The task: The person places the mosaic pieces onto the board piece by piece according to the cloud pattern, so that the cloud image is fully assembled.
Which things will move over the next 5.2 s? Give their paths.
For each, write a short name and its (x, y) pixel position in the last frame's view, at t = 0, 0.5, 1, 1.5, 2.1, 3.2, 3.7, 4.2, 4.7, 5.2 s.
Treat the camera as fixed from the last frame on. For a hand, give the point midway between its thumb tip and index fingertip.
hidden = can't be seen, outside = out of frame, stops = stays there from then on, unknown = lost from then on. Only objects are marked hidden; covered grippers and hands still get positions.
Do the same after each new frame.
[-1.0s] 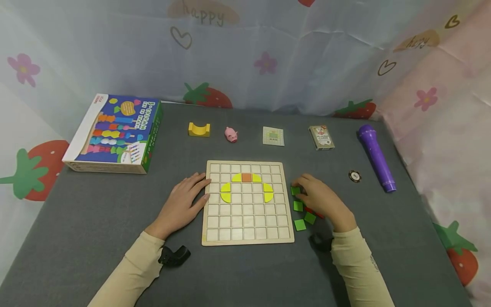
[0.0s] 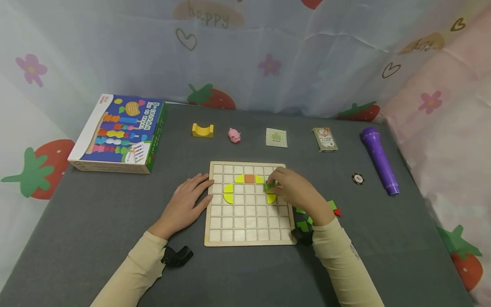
green square tile: (269, 186) (260, 189) stops
green square tile: hidden hidden hidden hidden (307, 202) (294, 188) (262, 184) (251, 189) stops
right hand: (265, 187) (256, 191) (256, 190) (268, 184) (302, 195) (289, 187) (259, 186) (249, 189) (248, 190) (254, 186)

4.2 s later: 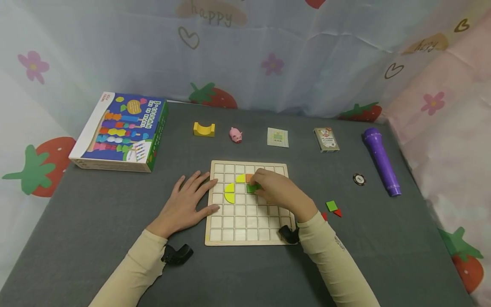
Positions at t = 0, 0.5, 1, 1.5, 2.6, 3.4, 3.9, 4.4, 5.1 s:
green square tile: (301, 209) (301, 209) (301, 209) (301, 209) (284, 191) (249, 186) (241, 187) stops
right hand: (250, 188) (249, 189) (256, 186) (295, 195) (281, 192) (248, 185) (241, 188) (239, 188) (290, 189)

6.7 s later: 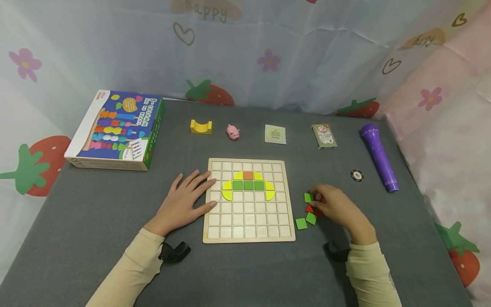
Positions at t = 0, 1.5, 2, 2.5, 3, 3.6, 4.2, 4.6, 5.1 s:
green square tile: (308, 198) (261, 195) stops
green square tile: (311, 218) (311, 218) (311, 218) (311, 218) (311, 217) (309, 216) (286, 200) (262, 197) (250, 195)
right hand: (303, 196) (257, 196) (255, 196) (284, 194) (304, 216) (304, 214) (282, 201) (260, 197) (249, 197)

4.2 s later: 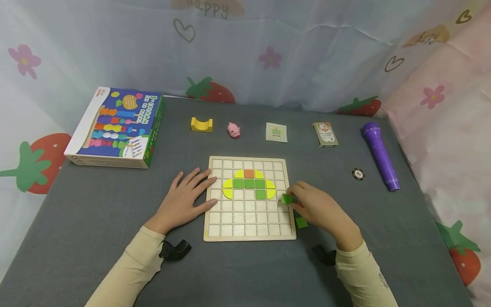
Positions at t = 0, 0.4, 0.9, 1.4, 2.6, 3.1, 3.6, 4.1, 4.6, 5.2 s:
green square tile: (287, 199) (263, 195) (251, 194) stops
green square tile: (302, 223) (302, 223) hidden hidden (301, 221) (300, 217) (277, 200) (243, 195) stops
right hand: (283, 199) (261, 196) (250, 195) (248, 195) (297, 216) (295, 214) (274, 201) (242, 196) stops

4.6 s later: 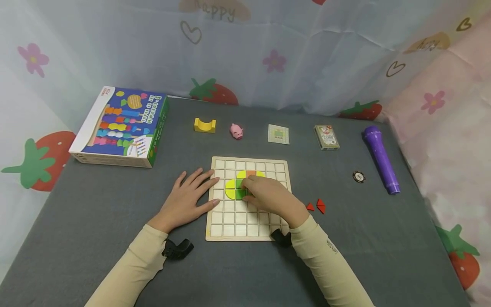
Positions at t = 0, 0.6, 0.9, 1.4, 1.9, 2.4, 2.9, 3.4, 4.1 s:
red triangle tile: (322, 209) (322, 209) hidden hidden hidden (323, 205) (324, 204) (296, 201) (262, 207)
right hand: (241, 194) (244, 193) (272, 187) (312, 200) (310, 200) (313, 201) (315, 202) (288, 202) (259, 203)

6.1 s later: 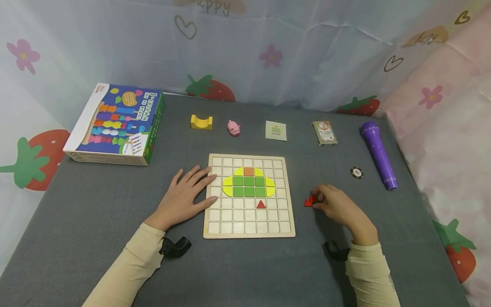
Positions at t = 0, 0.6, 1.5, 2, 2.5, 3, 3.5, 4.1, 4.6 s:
red triangle tile: (313, 199) (312, 199) (268, 192) (250, 203) stops
red triangle tile: (308, 203) (308, 203) (308, 203) (308, 203) (308, 203) (308, 203) (306, 203) (305, 203) (290, 194)
right hand: (306, 197) (305, 197) (264, 190) (248, 199) (246, 201) (247, 200) (289, 192) (298, 200) (284, 192)

